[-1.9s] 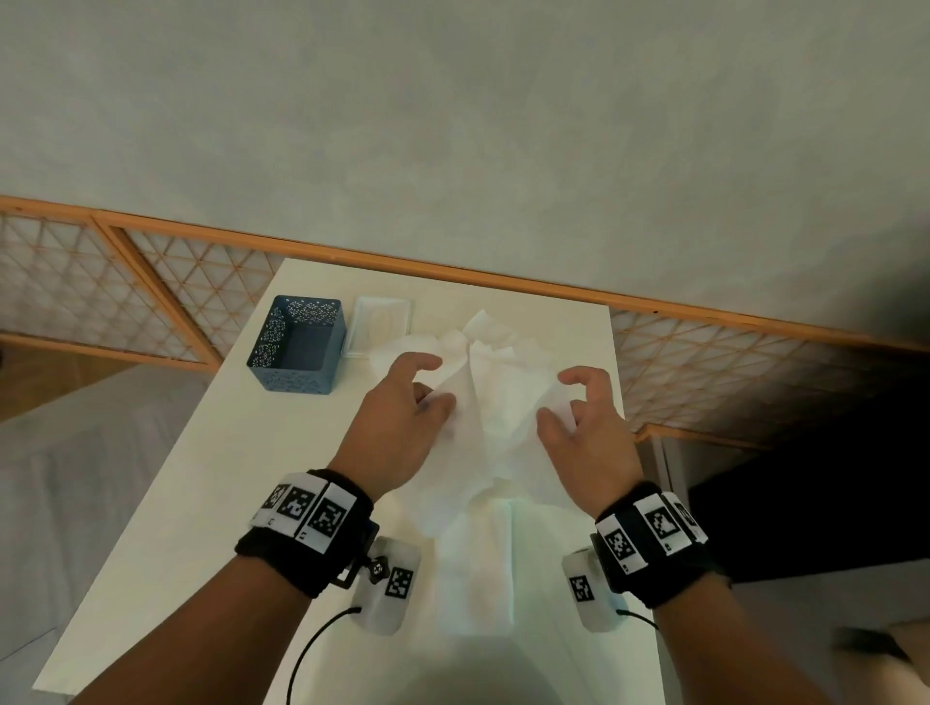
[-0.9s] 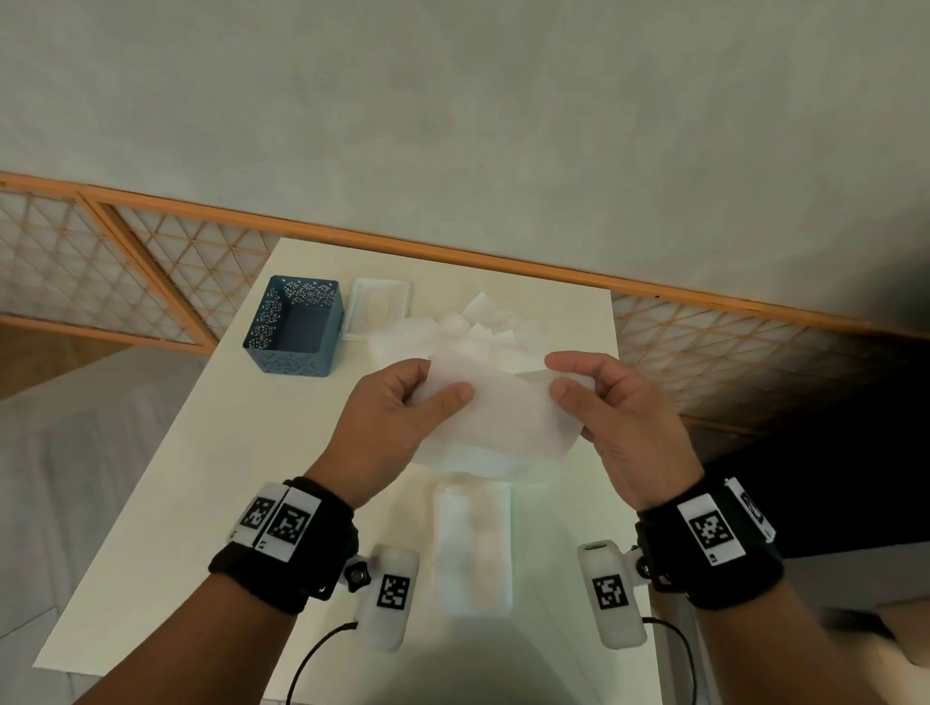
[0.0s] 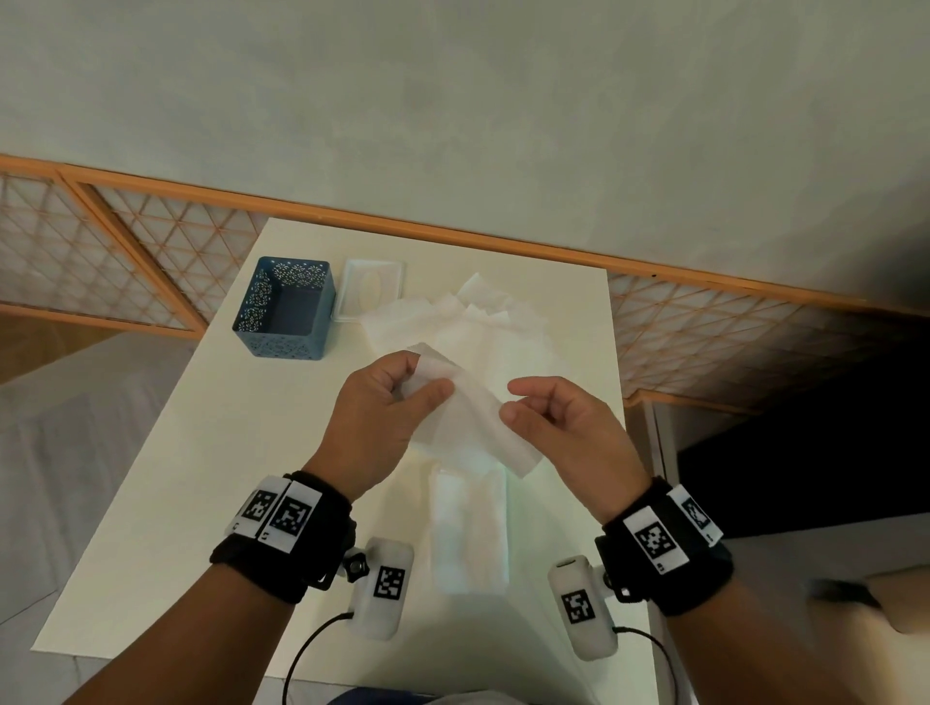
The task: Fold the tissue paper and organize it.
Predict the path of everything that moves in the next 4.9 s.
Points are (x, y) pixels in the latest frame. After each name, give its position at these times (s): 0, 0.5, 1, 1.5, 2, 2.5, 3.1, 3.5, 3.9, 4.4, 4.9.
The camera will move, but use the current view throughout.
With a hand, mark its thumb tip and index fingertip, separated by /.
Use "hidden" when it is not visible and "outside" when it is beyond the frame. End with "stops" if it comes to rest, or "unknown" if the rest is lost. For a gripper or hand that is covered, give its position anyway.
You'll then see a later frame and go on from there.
white tissue sheet: (472, 414) (474, 424) (466, 469) (460, 506) (433, 536) (418, 520) (442, 530) (461, 528) (457, 521) (427, 488) (430, 486)
left hand: (443, 384)/(446, 381) (449, 385)/(458, 387) (398, 407)/(403, 411) (419, 449)/(406, 478) (456, 480)/(451, 502) (439, 485)/(438, 492) (434, 503)/(434, 510) (435, 500)/(429, 515) (425, 482)/(409, 508) (409, 362)/(453, 416) (421, 367)/(430, 407)
right hand: (507, 409)/(510, 388) (498, 400)/(505, 408) (538, 454)/(549, 462) (502, 483)/(510, 485) (453, 511)/(468, 509) (489, 481)/(474, 481) (478, 526)/(466, 510) (489, 509)/(501, 521) (496, 508)/(511, 518) (471, 449)/(469, 439) (473, 468)/(476, 474)

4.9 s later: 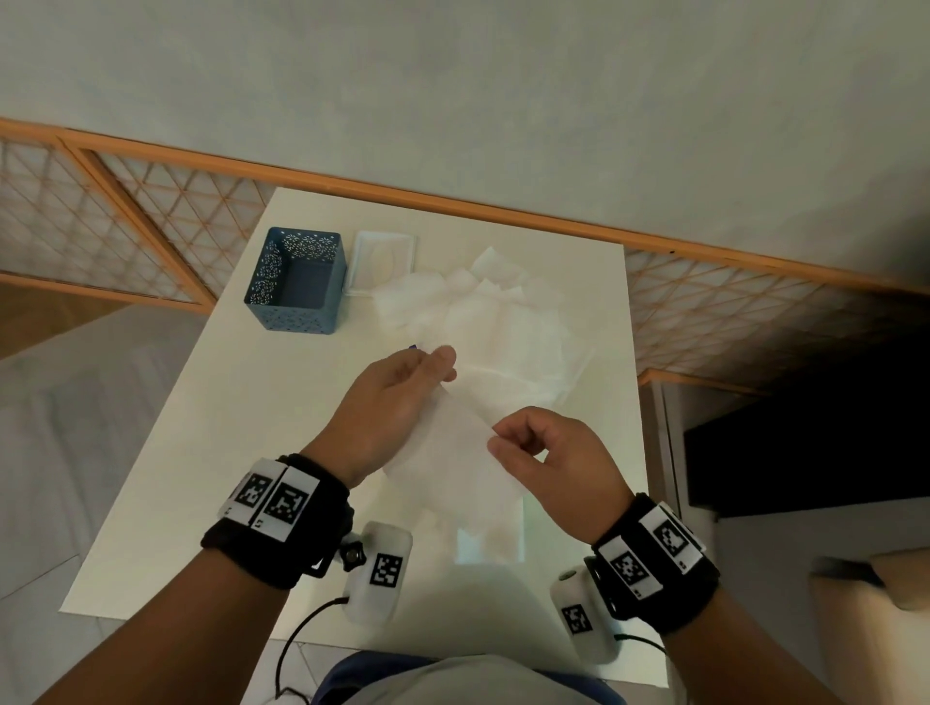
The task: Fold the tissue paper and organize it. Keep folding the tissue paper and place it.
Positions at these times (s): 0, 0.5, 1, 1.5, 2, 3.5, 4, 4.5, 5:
white tissue sheet: (455, 462) (485, 473) (491, 494) (494, 501) (485, 500) (498, 523) stops
white tissue sheet: hidden hidden hidden hidden hidden (544, 367) (540, 407) (533, 439) (516, 442)
left hand: (445, 342)/(451, 382) (485, 444)/(486, 442) (464, 475)/(464, 484) (462, 503)/(454, 504) (453, 505)/(443, 515) (459, 428)/(444, 445) (478, 366)/(478, 374) (493, 404)/(488, 400) (500, 422)/(510, 416)
right hand: (495, 444)/(498, 451) (498, 454)/(499, 456) (513, 471)/(504, 466) (505, 485)/(511, 488) (510, 494)/(521, 491) (571, 354)/(568, 349) (573, 378)/(550, 361) (554, 410)/(529, 389) (575, 378)/(540, 368)

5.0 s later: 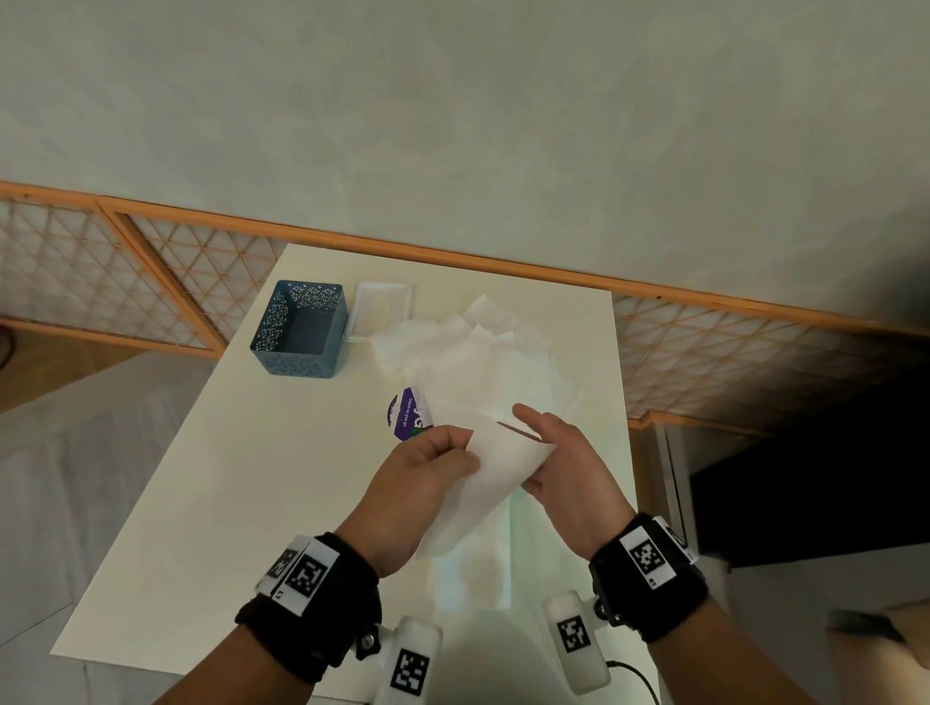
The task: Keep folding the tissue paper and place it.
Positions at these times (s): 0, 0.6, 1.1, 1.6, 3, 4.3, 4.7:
white tissue sheet: (484, 477) (484, 540) (475, 542) (483, 533) (473, 541) stops
left hand: (474, 459)/(486, 454) (450, 522)/(440, 530) (446, 510)/(438, 517) (480, 542)/(471, 522) (470, 468)/(475, 474) (430, 411)/(401, 389) (463, 432)/(427, 386)
right hand: (543, 417)/(517, 408) (497, 529)/(516, 541) (493, 532)/(508, 545) (487, 533)/(508, 545) (497, 388)/(497, 387) (510, 401)/(509, 377) (497, 410)/(492, 394)

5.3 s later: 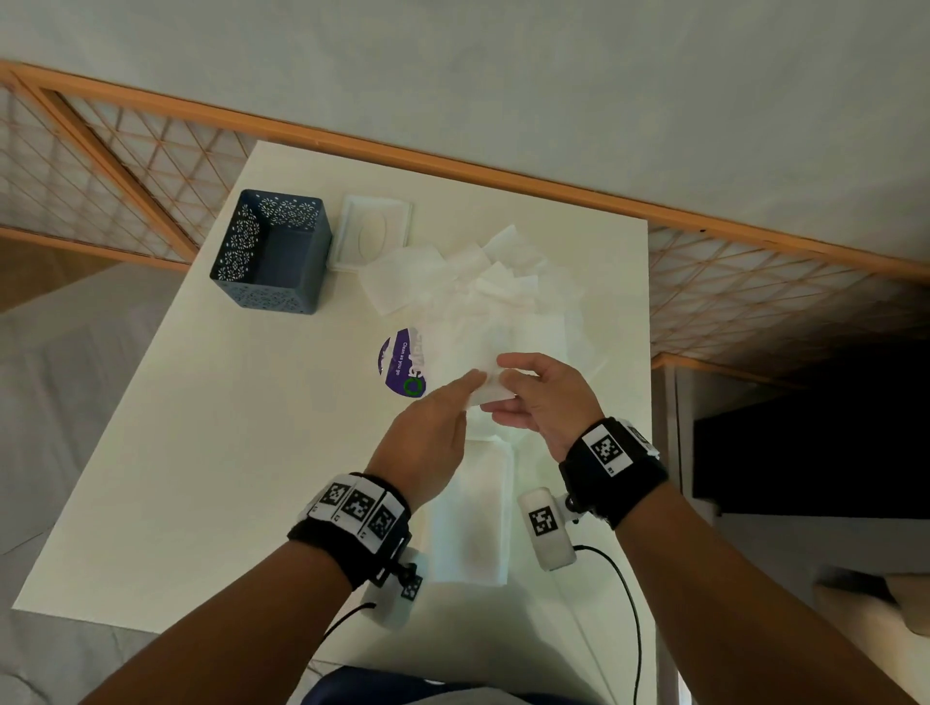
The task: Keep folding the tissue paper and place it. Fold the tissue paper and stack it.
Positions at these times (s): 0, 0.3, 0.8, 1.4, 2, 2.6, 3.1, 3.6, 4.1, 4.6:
white tissue sheet: (480, 392) (465, 395) (447, 409) (467, 412) (464, 478) (460, 518) (474, 517) (472, 522) (481, 520) (481, 520)
white tissue sheet: hidden hidden (503, 386) (487, 409) (518, 410) (522, 406) (506, 402) (504, 400) (518, 385) (530, 352)
left hand: (455, 409)/(478, 367) (434, 370)/(459, 369) (449, 341)/(449, 364) (451, 355)/(472, 354) (462, 464)/(448, 458) (449, 493)/(422, 501) (458, 493)/(435, 500) (463, 489)/(412, 468) (495, 390)/(528, 338) (495, 348)/(470, 356)
right hand: (505, 375)/(497, 362) (544, 384)/(523, 378) (508, 364)/(479, 372) (484, 380)/(503, 392) (550, 382)/(537, 372) (560, 379)/(545, 371) (550, 372)/(538, 364) (543, 378)/(531, 368) (523, 397)/(512, 335) (574, 336)/(581, 291)

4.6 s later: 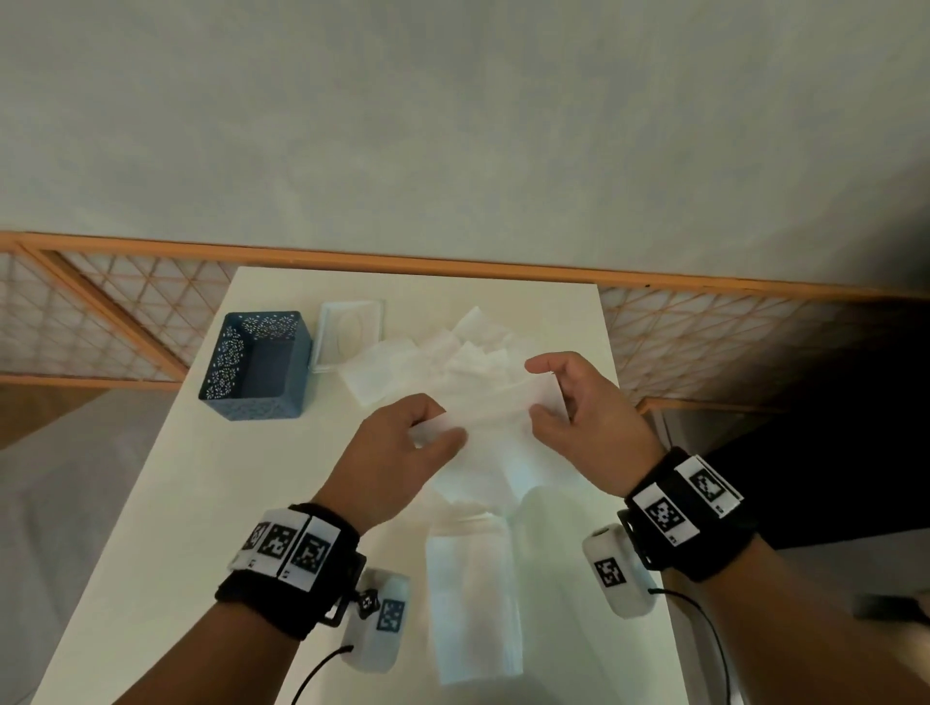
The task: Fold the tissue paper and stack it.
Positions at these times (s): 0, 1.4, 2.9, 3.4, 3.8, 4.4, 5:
white tissue sheet: (494, 429) (469, 442) (472, 597) stops
white tissue sheet: hidden hidden (482, 438) (482, 438) (476, 417) (480, 415) (493, 411)
left hand: (464, 429)/(443, 439) (453, 383)/(444, 389) (443, 572)/(421, 588) (443, 519)/(423, 538) (458, 459)/(446, 468) (462, 425)/(435, 399) (461, 399)/(454, 407)
right hand: (534, 406)/(531, 366) (478, 411)/(488, 422) (491, 556)/(503, 562) (523, 428)/(541, 419) (518, 409)/(541, 384) (510, 385)/(513, 384) (528, 366)/(522, 373)

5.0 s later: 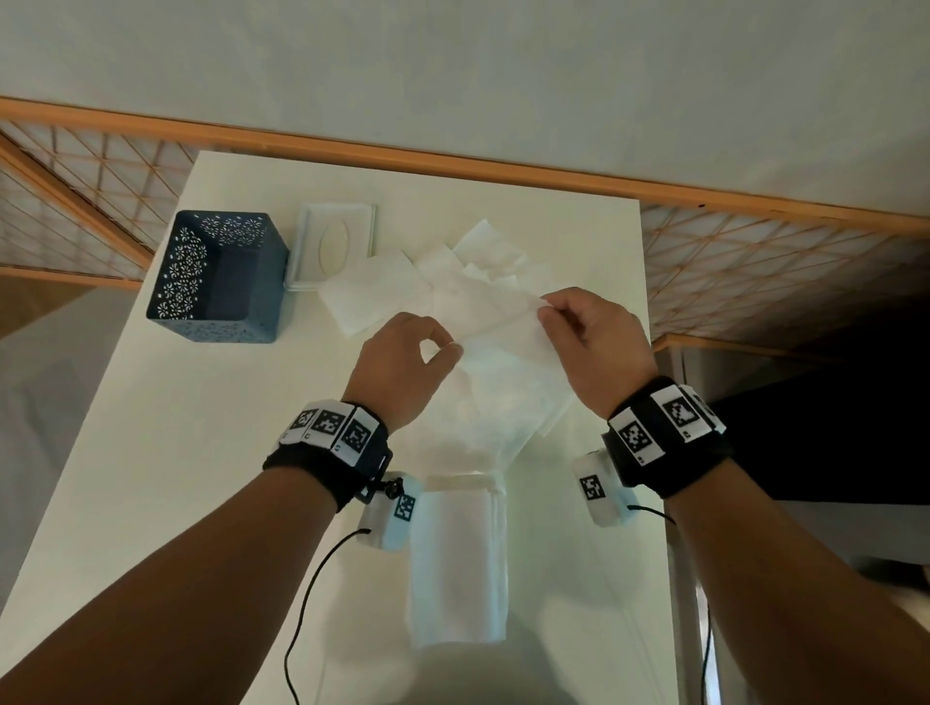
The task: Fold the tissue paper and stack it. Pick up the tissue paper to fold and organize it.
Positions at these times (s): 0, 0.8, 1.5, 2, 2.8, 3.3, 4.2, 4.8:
white tissue sheet: (497, 363) (434, 387) (446, 406) (461, 404) (452, 397) (467, 409) (444, 460) (453, 565)
left hand: (458, 342)/(450, 350) (397, 330)/(405, 333) (389, 335)/(410, 345) (443, 372)/(428, 376) (404, 351)/(390, 366) (421, 342)/(474, 373) (417, 424)/(413, 443) (426, 538)/(407, 554)
right hand: (547, 308)/(538, 315) (517, 319)/(508, 274) (487, 379)/(479, 350) (480, 374)/(501, 358) (487, 368)/(486, 347) (447, 381)/(441, 367) (464, 440)/(467, 447) (474, 533)/(495, 544)

